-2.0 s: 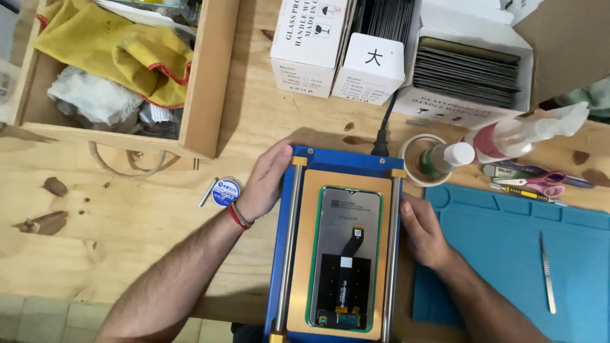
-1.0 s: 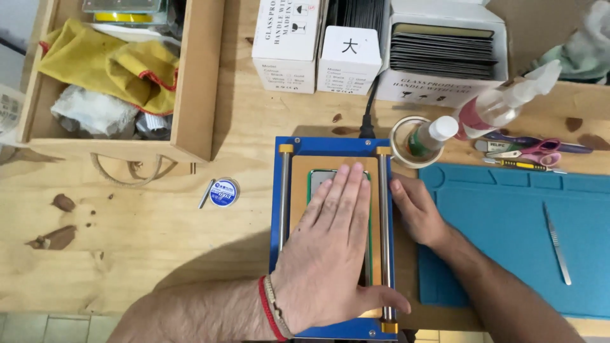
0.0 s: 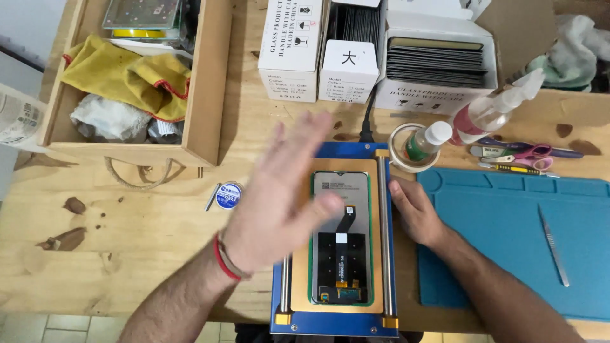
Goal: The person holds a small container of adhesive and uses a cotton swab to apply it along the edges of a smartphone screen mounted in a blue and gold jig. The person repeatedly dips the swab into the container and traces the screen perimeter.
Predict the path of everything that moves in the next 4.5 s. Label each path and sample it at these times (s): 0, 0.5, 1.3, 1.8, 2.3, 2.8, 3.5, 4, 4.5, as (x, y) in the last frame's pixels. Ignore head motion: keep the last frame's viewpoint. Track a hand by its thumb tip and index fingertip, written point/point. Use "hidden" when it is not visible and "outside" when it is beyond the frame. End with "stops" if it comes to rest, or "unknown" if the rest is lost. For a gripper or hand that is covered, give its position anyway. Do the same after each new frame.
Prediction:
left hand: (336, 201)/(330, 117) (278, 140)/(301, 140) stops
right hand: (390, 187)/(371, 197) (387, 175)/(372, 210) stops

